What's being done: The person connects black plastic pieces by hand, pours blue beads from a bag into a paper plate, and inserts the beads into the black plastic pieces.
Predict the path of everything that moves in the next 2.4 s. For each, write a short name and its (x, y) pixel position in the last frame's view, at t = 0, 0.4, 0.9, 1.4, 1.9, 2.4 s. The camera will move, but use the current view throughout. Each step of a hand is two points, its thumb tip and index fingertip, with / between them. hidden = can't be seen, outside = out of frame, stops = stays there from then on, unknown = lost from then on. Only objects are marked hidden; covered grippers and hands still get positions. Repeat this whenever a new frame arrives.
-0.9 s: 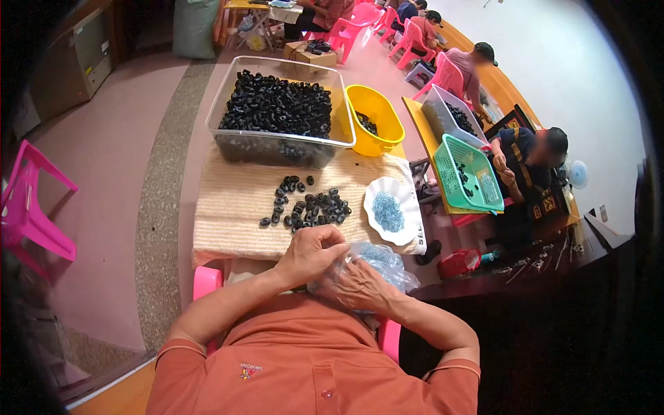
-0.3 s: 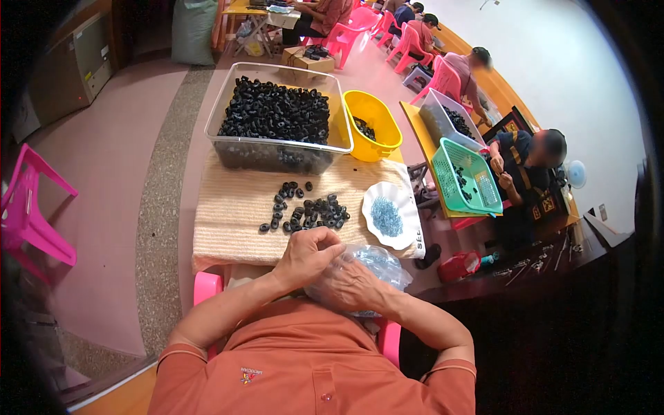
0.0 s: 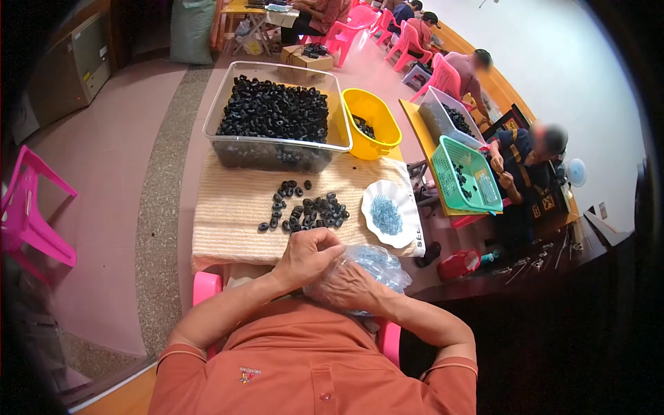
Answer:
right hand: (318, 288)/(324, 287) (326, 286)/(331, 283) (325, 288)/(333, 288) (330, 290)/(328, 281) (331, 277)/(335, 275) (336, 280)/(340, 276)

